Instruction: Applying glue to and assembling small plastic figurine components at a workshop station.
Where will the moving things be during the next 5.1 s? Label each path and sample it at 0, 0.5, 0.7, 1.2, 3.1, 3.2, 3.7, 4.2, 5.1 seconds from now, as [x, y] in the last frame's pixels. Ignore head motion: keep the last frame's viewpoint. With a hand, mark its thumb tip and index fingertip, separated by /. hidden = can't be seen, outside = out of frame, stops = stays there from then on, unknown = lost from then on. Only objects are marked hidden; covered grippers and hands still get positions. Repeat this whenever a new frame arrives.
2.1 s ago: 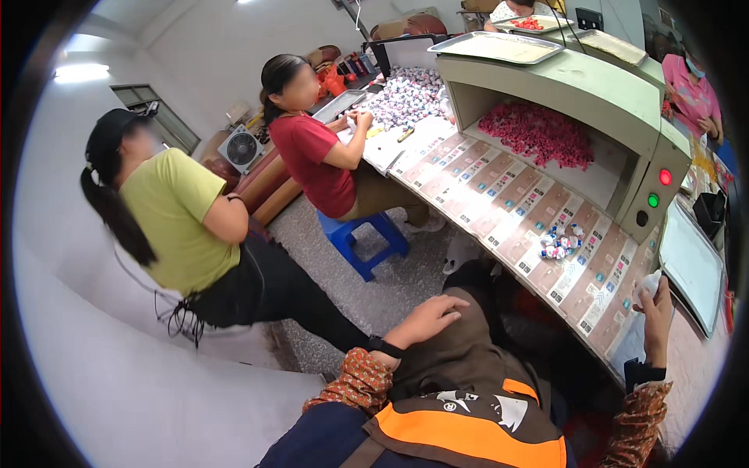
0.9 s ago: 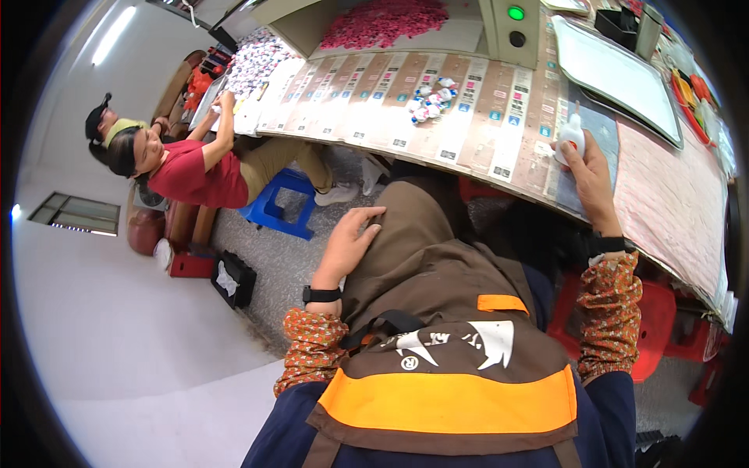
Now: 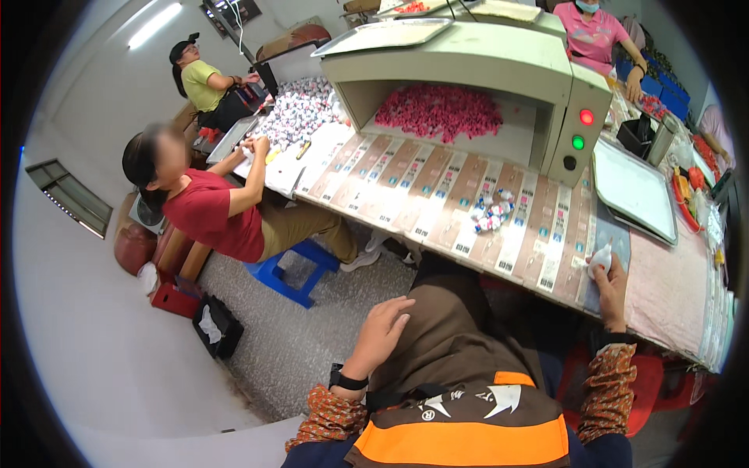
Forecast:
small white glue bottle: [600, 261] [600, 249] [599, 242] [601, 232] [640, 224] [646, 234] [637, 247] [641, 247] [620, 239]
handful of tiny pink sunglasses: hidden hidden hidden hidden [466, 126] [474, 143] [590, 224] stops
left hand: [405, 318]/[410, 303] [432, 229]/[435, 229] [467, 208]/[467, 192] [484, 192]/[491, 166] [479, 104]/[483, 104] [491, 118]/[495, 122] [594, 218]/[593, 216] [590, 212]/[597, 203] [577, 221]/[582, 214]
right hand: [597, 268]/[596, 258] [595, 253]/[595, 245] [595, 246]/[596, 239] [597, 232]/[596, 232] [628, 226]/[632, 220] [636, 234]/[640, 228] [630, 247]/[632, 237] [635, 246]/[636, 238] [619, 238]/[616, 228]

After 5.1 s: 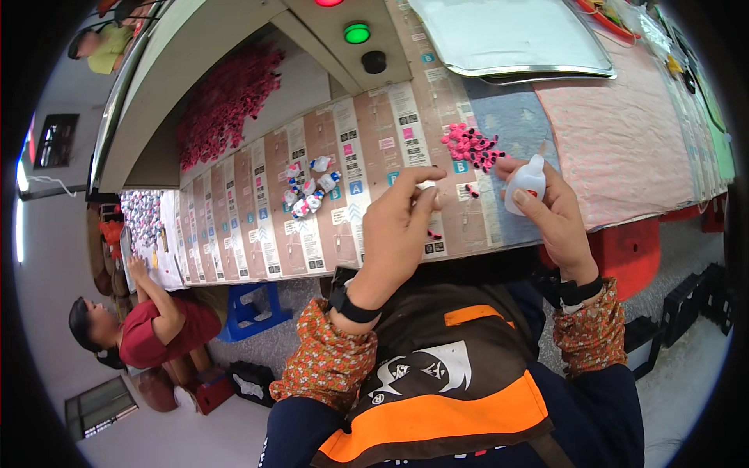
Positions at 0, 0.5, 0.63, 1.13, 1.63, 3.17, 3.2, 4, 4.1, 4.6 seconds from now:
small white glue bottle: [525, 187] [520, 224] [501, 234] [495, 251] [471, 272] [479, 351] stops
white cat figurine with pink bow: hidden [300, 216] [303, 212] [317, 196] [432, 279] [424, 308] stops
left hand: [429, 198]/[435, 179] [293, 228]/[286, 213] [313, 212]/[304, 192] [327, 206]/[312, 190] [431, 294]/[432, 268] [430, 320]/[427, 292] [430, 320]/[427, 292] [428, 325]/[430, 295] stops
right hand: [521, 191]/[511, 165] [503, 239]/[503, 218] [485, 252]/[487, 227] [477, 269]/[480, 247] [443, 292]/[450, 266] [461, 357]/[468, 336] stops

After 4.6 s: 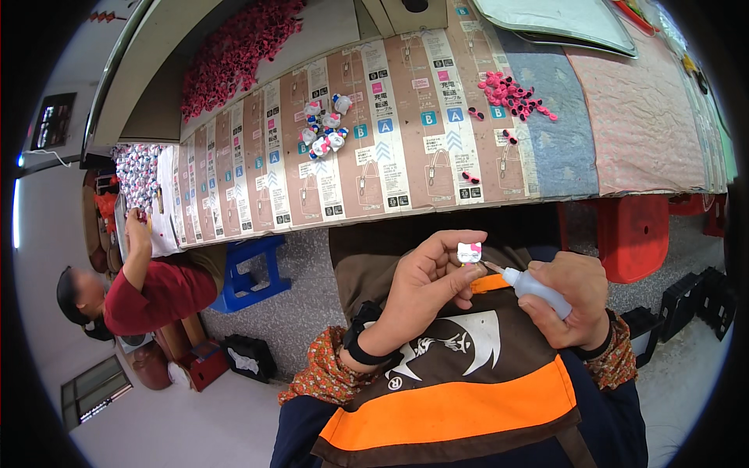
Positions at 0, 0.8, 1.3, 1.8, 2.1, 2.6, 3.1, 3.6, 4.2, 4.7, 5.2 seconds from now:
small white glue bottle: [538, 292] [612, 109] [614, 122] stops
white cat figurine with pink bow: [469, 254] [474, 227] [480, 208] [474, 214] [472, 211] [438, 209] [358, 238] [277, 288] [226, 332] [216, 341] [211, 337]
tiny pink toy sunglasses: [548, 113] [548, 113] [548, 113] [549, 112] [543, 148] [483, 197] [396, 232] [320, 274] [189, 260] [192, 278] [198, 282]
left hand: [476, 269]/[480, 237] [475, 244]/[480, 203] [479, 220]/[485, 187] [470, 226]/[477, 191] [469, 222]/[473, 191] [438, 223]/[438, 194] [356, 251]/[356, 222] [273, 299]/[274, 270] [226, 339]/[223, 323] [217, 348]/[214, 333] [212, 344]/[208, 327]
right hand: [523, 300]/[536, 271] [604, 107]/[614, 93] [600, 122]/[606, 108] [559, 113]/[559, 108] [554, 141]/[549, 142] [496, 189]/[490, 188] [391, 241]/[386, 226] [298, 281]/[299, 269] [172, 271]/[170, 266] [179, 289]/[178, 284] [185, 294]/[184, 290]

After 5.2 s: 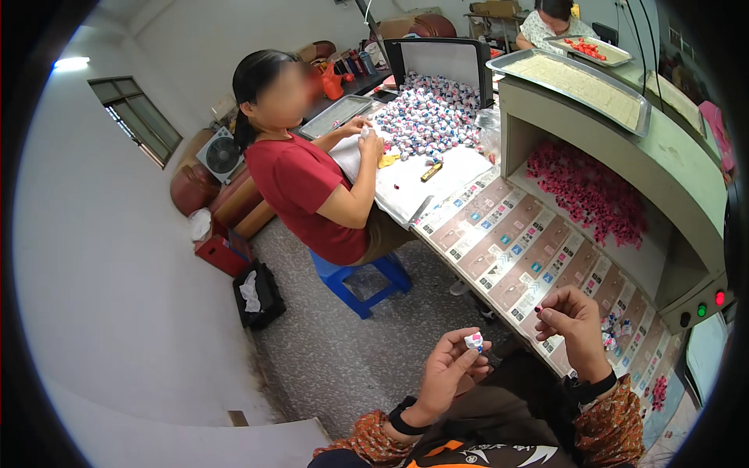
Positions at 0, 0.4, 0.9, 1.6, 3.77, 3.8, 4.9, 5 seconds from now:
white cat figurine with pink bow: [475, 343] [490, 337] [517, 331] [560, 344] [573, 371] [573, 371] [567, 375] [568, 376]
tiny pink toy sunglasses: [540, 309] [546, 319] [565, 323] [573, 345] [578, 374] [578, 374] [573, 378] [572, 378]
left hand: [473, 349]/[475, 331] [487, 343]/[490, 325] [513, 339]/[516, 321] [557, 352]/[557, 334] [565, 376]/[569, 363] [565, 376]/[569, 363] [560, 380]/[563, 368] [561, 384]/[565, 368]
right hand: [547, 311]/[547, 307] [553, 322]/[555, 318] [570, 329]/[574, 325] [578, 351]/[579, 346] [580, 377]/[584, 367] [579, 378]/[583, 368] [572, 384]/[579, 376] [573, 384]/[579, 377]

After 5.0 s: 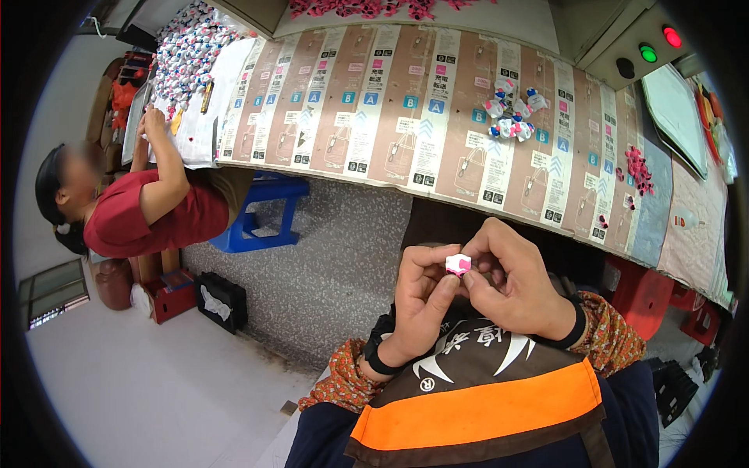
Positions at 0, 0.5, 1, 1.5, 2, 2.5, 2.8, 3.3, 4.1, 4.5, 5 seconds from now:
white cat figurine with pink bow: [458, 264] [457, 270] [456, 267] [456, 271] [451, 275] [442, 268] [444, 266] [451, 273] [449, 274] [448, 270] [443, 275]
tiny pink toy sunglasses: [461, 275] [460, 277] [459, 279] [459, 281] [453, 285] [443, 275] [443, 273] hidden hidden [448, 273] [444, 275]
left hand: [454, 279]/[451, 250] [457, 285]/[449, 256] [456, 284]/[449, 254] [444, 283]/[445, 256] [443, 284]/[441, 263] [431, 274]/[439, 259] [430, 272]/[442, 257] [452, 284]/[441, 262] [452, 284]/[438, 264] [444, 285]/[441, 257] [438, 291]/[438, 264]
right hand: [473, 277]/[477, 262] [473, 279]/[482, 265] [472, 277]/[481, 266] [466, 281]/[468, 268] [462, 283]/[464, 269] [457, 284]/[462, 267] [455, 281]/[465, 262] [464, 282]/[472, 268] [458, 281]/[469, 272] [457, 274]/[461, 265] [453, 272]/[451, 268]

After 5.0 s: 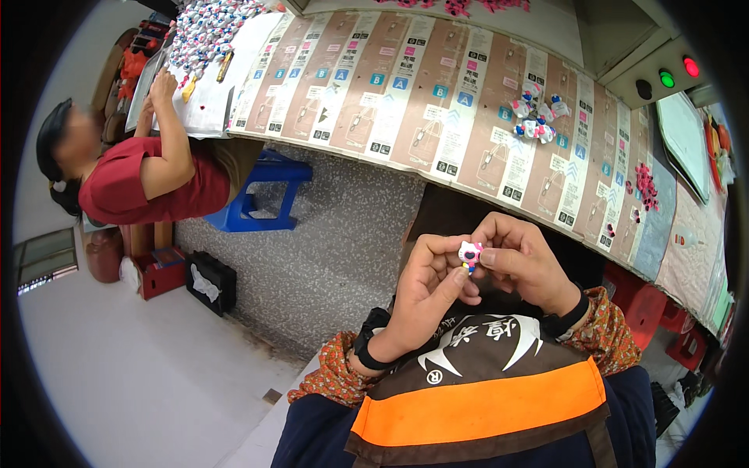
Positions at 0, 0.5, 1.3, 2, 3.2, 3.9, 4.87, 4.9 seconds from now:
white cat figurine with pink bow: [470, 255] [465, 258] [454, 262] [414, 239] [213, 108] [198, 104] stops
tiny pink toy sunglasses: [472, 255] [465, 264] [455, 271] [410, 236] [211, 111] [199, 105] stops
left hand: [465, 272]/[465, 244] [458, 271]/[461, 246] [440, 265]/[453, 246] [391, 241]/[422, 231] [217, 108]/[218, 102] [201, 105]/[201, 101] stops
right hand: [483, 251]/[479, 249] [474, 262]/[474, 253] [466, 273]/[473, 258] [441, 267]/[435, 243] [434, 173]/[429, 167] [430, 176]/[424, 172] stops

